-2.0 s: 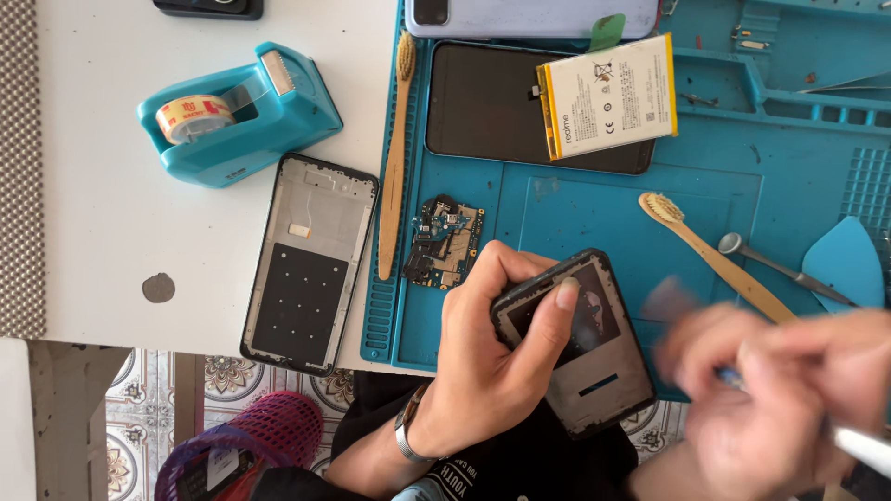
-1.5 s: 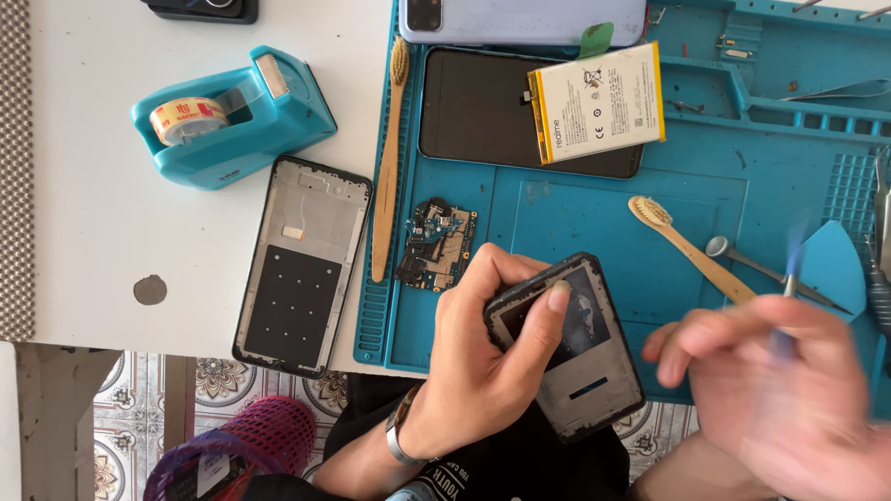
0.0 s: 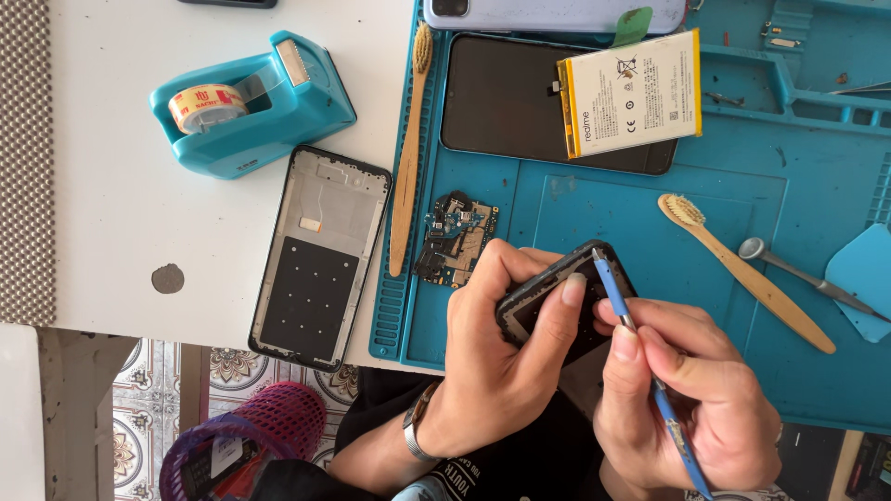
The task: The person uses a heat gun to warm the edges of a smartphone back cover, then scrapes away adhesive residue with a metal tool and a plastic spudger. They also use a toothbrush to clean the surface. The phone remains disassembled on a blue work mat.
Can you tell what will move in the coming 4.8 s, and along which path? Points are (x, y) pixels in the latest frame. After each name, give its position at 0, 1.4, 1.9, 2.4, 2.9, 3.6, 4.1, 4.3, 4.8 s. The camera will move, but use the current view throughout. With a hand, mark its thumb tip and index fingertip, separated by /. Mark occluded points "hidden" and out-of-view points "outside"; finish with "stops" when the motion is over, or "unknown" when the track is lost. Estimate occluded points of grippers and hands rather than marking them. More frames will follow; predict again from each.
black-edged phone midframe with smudged black pad: (578, 337) (592, 338) (588, 350) (593, 363) (590, 362) (593, 368) (600, 374) (605, 396) (602, 418)
blue-handled scalpel: (654, 383) (880, 358) (796, 341) (743, 423) (742, 433) outside stops
bamboo toothbrush with pale bristles: (749, 276) (749, 276) (756, 266) (677, 319) (669, 332) outside stops
silver precision screwdriver: (813, 281) (813, 281) (813, 281) (813, 281) (813, 281) (813, 281) (884, 375) (877, 382) (757, 466)
left hand: (576, 284)/(552, 286) (568, 284)/(545, 292) (570, 286)/(550, 282) (575, 289)/(569, 270) (567, 285)/(563, 270) (567, 295)/(566, 222) (579, 292)/(592, 235) (586, 308)/(613, 266) (594, 324)/(627, 293)
right hand: (619, 329)/(659, 335) (788, 304)/(828, 310) (750, 273)/(788, 250) (703, 324)/(719, 319) (701, 333)/(715, 330) (805, 315)/(855, 279) (820, 339)/(860, 334) (789, 334)/(807, 292) (699, 371)/(704, 346)

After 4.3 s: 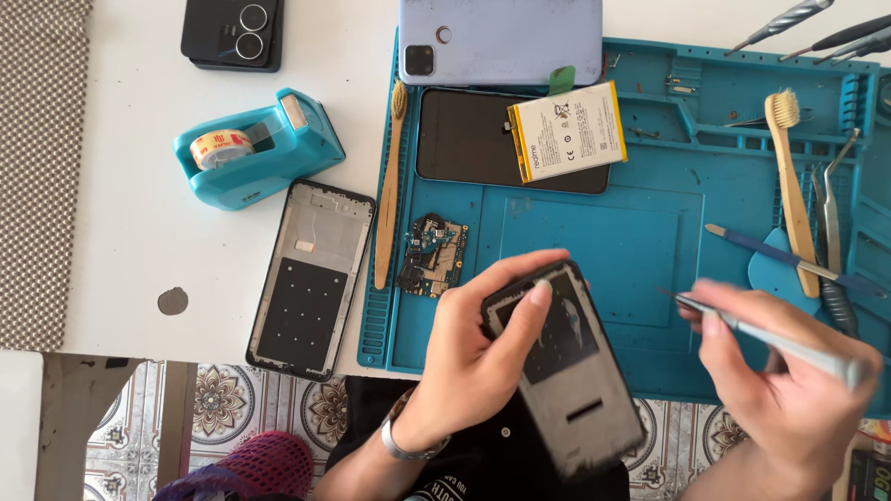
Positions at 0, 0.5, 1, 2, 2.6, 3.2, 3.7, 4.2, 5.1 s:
black-edged phone midframe with smudged black pad: (565, 367) (565, 387) (561, 381) (548, 336) (550, 350) (555, 349) (557, 350) (552, 349) (536, 328)
silver precision screwdriver: (773, 338) (674, 392) (646, 395) (580, 363) (598, 354) (613, 342) (617, 338) (603, 354) (545, 355)
left hand: (544, 293)/(565, 261) (552, 307)/(578, 283) (554, 304)/(575, 278) (536, 277)/(542, 235) (536, 285)/(547, 249) (536, 287)/(549, 251) (537, 288)/(551, 255) (551, 307)/(561, 264) (541, 302)/(552, 264)
right hand: (712, 313)/(720, 277) (637, 338)/(637, 316) (615, 329)/(618, 314) (572, 311)/(580, 300) (583, 308)/(584, 294) (581, 309)/(588, 296) (580, 322)/(586, 302) (590, 336)/(592, 316) (548, 337)/(554, 328)

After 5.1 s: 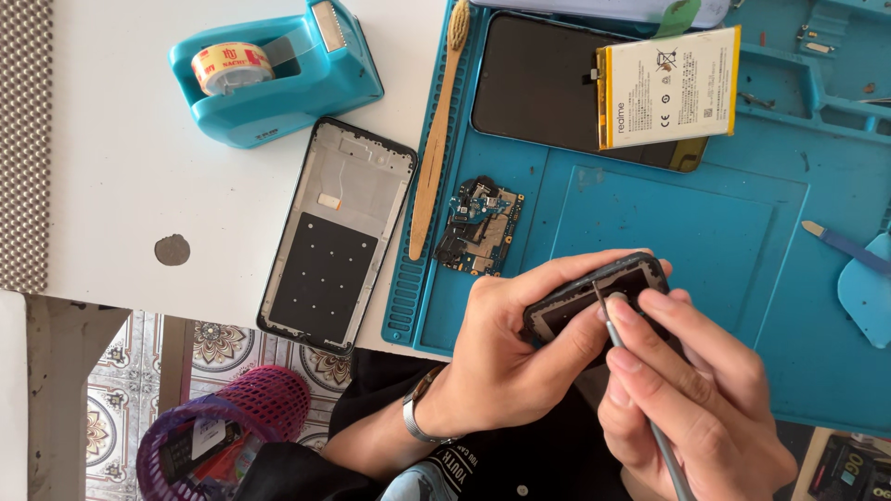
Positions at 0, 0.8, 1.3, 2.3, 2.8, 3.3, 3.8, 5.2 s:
black-edged phone midframe with smudged black pad: (599, 337) (604, 330) (603, 326) (603, 326) (602, 322) (611, 325) stops
silver precision screwdriver: (645, 405) (639, 407) (639, 404) (633, 411) (619, 410) (624, 412) (606, 421) (612, 419)
right hand: (612, 350)/(624, 342) (607, 367)/(611, 348) (601, 375)/(611, 342) (602, 370)/(606, 341) (591, 370)/(595, 346) (597, 383)/(599, 353) (564, 374)/(567, 359) (577, 384)/(578, 363)

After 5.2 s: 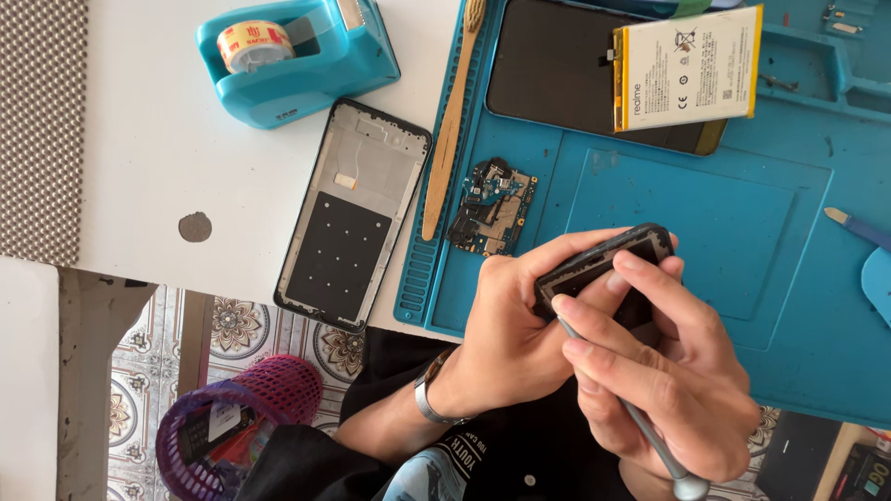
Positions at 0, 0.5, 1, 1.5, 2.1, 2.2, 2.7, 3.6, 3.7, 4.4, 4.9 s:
black-edged phone midframe with smudged black pad: (625, 308) (626, 314) (615, 371) (568, 331) (547, 340) (564, 340) (717, 367) (710, 353) stops
silver precision screwdriver: (620, 395) (633, 400) (594, 409) (566, 415) (524, 420) (543, 421) (675, 429) (672, 422) (670, 420) (695, 427) (694, 429)
left hand: (627, 277)/(634, 240) (622, 287)/(637, 242) (625, 326)/(608, 299) (464, 242)/(579, 243) (459, 228)/(587, 298) (482, 232)/(621, 287) (643, 249)/(709, 292) (634, 248)/(787, 340) (633, 249)/(779, 340) (632, 242)/(795, 347) (632, 239)/(791, 339)
right hand: (585, 360)/(586, 340) (600, 369)/(598, 350) (571, 427)/(581, 395) (564, 427)/(567, 396) (511, 394)/(499, 367) (530, 404)/(524, 374) (657, 414)/(668, 376) (637, 413)/(645, 363) (641, 410)/(643, 355) (650, 396)/(664, 348) (653, 408)/(667, 358)

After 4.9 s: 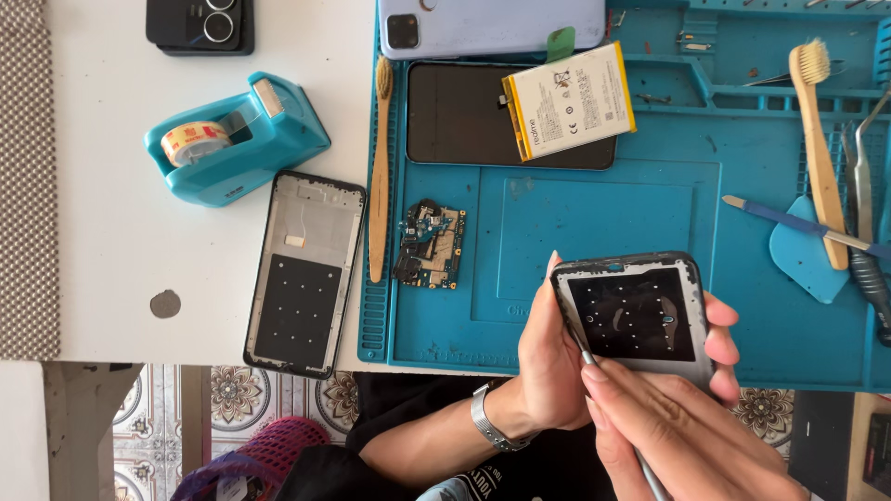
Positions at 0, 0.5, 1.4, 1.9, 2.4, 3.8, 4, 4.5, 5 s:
black-edged phone midframe with smudged black pad: (640, 351) (639, 355) (653, 358) (650, 362) (649, 361) (651, 415) (648, 417) (625, 329) (605, 307)
silver precision screwdriver: (622, 422) (611, 418) (609, 388) (627, 407) (621, 401) (747, 166) stops
blue electric glue remover with metal rod: hidden hidden hidden hidden hidden outside outside (662, 447) (650, 436)
left hand: (553, 253)/(711, 323) (554, 257)/(703, 337) (573, 267)/(645, 313) (569, 268)/(643, 307) (566, 272)/(641, 315) (597, 295)/(685, 368) (591, 289)/(679, 346) (561, 312)/(644, 233) (573, 319)/(629, 240)
right hand: (602, 409)/(600, 359) (587, 407)/(589, 355) (592, 399)/(602, 336) (601, 400)/(595, 342) (598, 409)/(592, 350) outside (886, 371)/outside (662, 451)/(632, 426) (624, 470)/(635, 392)

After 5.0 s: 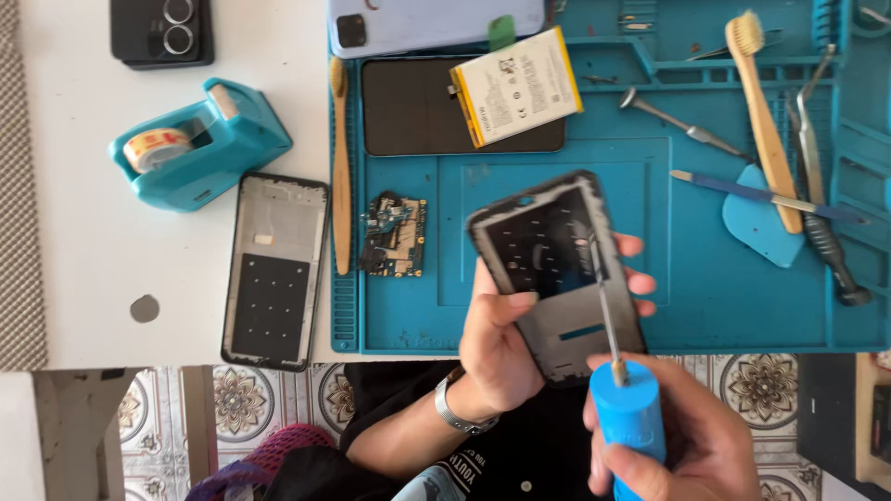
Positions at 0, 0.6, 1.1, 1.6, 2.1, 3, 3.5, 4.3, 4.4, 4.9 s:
black-edged phone midframe with smudged black pad: (560, 281) (539, 277) stops
blue electric glue remover with metal rod: (628, 412) (607, 397) (604, 390) (600, 387) (591, 391) (589, 390) (591, 395) (601, 400) (604, 402) (607, 410)
left hand: (525, 294)/(583, 215) (439, 260)/(570, 212) (447, 264)/(581, 218) (448, 266)/(585, 222) (452, 268)/(583, 219) (452, 266)/(584, 221) (449, 268)/(586, 236) (446, 267)/(581, 230) (444, 265)/(582, 227) (445, 264)/(586, 222)
right hand: (604, 448)/(615, 371) (584, 409)/(626, 344) (583, 403)/(621, 336) (579, 402)/(621, 332) (569, 400)/(612, 335) (567, 400)/(609, 333) (574, 409)/(612, 338) (593, 418)/(612, 355) (604, 425)/(618, 364) (588, 420)/(630, 363)

